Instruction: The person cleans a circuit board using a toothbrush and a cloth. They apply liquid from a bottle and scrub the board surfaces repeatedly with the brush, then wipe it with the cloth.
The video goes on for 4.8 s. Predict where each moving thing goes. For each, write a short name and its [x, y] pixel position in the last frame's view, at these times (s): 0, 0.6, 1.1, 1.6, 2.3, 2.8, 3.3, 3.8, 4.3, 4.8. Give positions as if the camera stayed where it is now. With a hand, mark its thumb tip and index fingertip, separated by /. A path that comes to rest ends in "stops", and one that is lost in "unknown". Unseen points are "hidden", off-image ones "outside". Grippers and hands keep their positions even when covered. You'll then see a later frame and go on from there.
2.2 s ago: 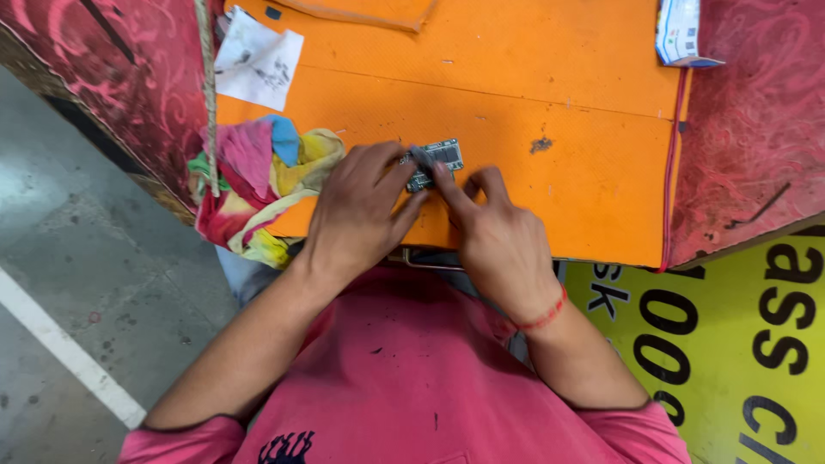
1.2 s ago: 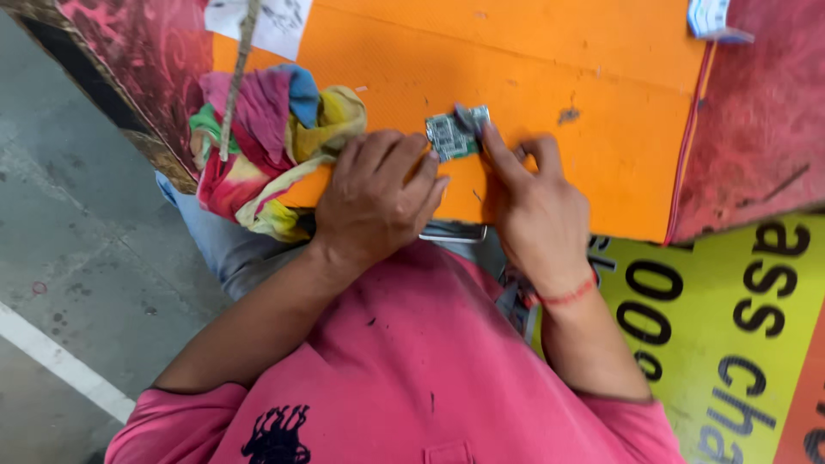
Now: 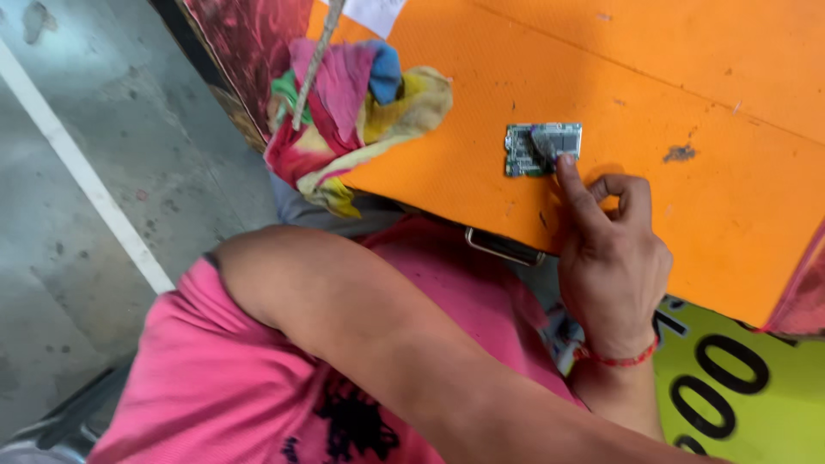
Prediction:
small green circuit board: [541, 148] [541, 148] [584, 168] [573, 157] [561, 157] [565, 159] [566, 155] [562, 159] [562, 162] [566, 166]
toothbrush: [549, 151] [567, 189] [572, 202] [553, 172] [552, 180] [538, 197] [543, 177] [571, 164] [590, 153] [592, 158]
left hand: outside [622, 307]/[638, 140] [549, 225]/[547, 149] [537, 195]/[539, 138] [525, 199]/[524, 145] [530, 203]/[520, 150] [530, 201]/[520, 147] [528, 205]/[517, 153] [524, 204]/[523, 144] [526, 203]/[525, 147]
right hand: [581, 207]/[568, 159] [578, 240]/[578, 190] [588, 283]/[591, 202] [587, 246]/[575, 170] [581, 232]/[570, 173] [592, 245]/[570, 187] [586, 237]/[562, 173] [590, 239]/[571, 178] [588, 238]/[576, 176] [584, 243]/[581, 173]

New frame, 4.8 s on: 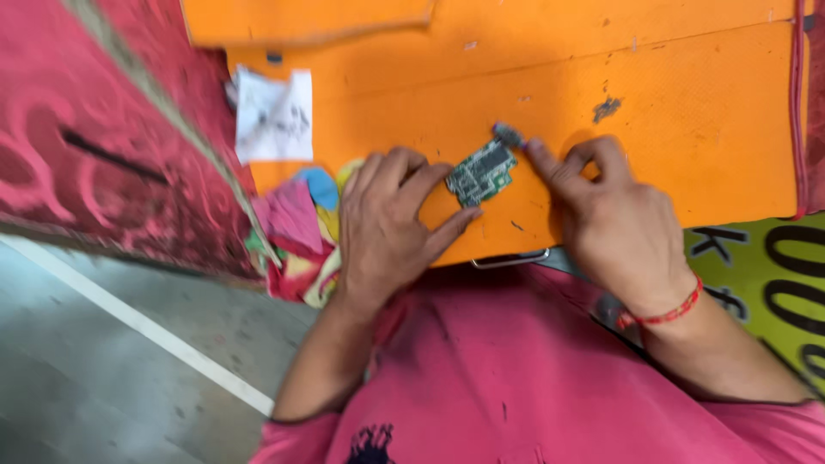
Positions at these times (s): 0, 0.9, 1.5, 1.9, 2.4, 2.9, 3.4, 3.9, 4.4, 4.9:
small green circuit board: [481, 173] [478, 169] [475, 170] [468, 165] [470, 168] [468, 166] stops
toothbrush: [517, 142] [488, 177] [490, 171] [481, 169] [488, 171] [494, 142] [494, 168] [467, 167] [483, 164] [475, 154]
left hand: [472, 212]/[444, 166] [468, 214]/[445, 170] [467, 211]/[440, 168] [460, 211]/[435, 168] [462, 213]/[436, 169] [460, 209]/[432, 162] [458, 209]/[432, 168] [460, 205]/[430, 164] stops
right hand: [548, 220]/[512, 161] [548, 217]/[499, 167] [539, 227]/[497, 175] [533, 221]/[490, 172] [544, 218]/[498, 172] [544, 208]/[498, 159] [560, 216]/[507, 162] [537, 195]/[486, 154] [542, 208]/[487, 166] [531, 205]/[479, 165]

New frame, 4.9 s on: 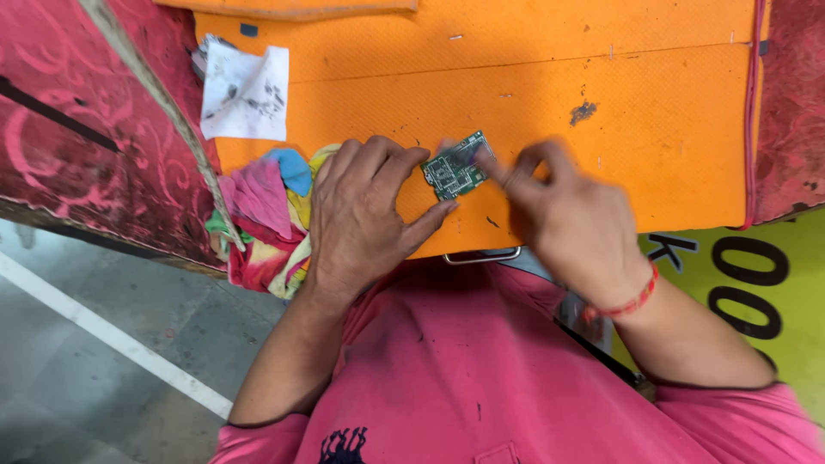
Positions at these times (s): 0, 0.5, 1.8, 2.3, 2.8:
toothbrush: [469, 156] [481, 144] [455, 157] [458, 184] [496, 161]
left hand: [447, 209]/[423, 156] [449, 207]/[424, 163] [446, 210]/[422, 162] [441, 206]/[415, 164] [439, 217]/[414, 178]
right hand: [518, 212]/[473, 167] [527, 204]/[486, 158] [509, 220]/[470, 173] [516, 217]/[474, 176] [537, 225]/[502, 181]

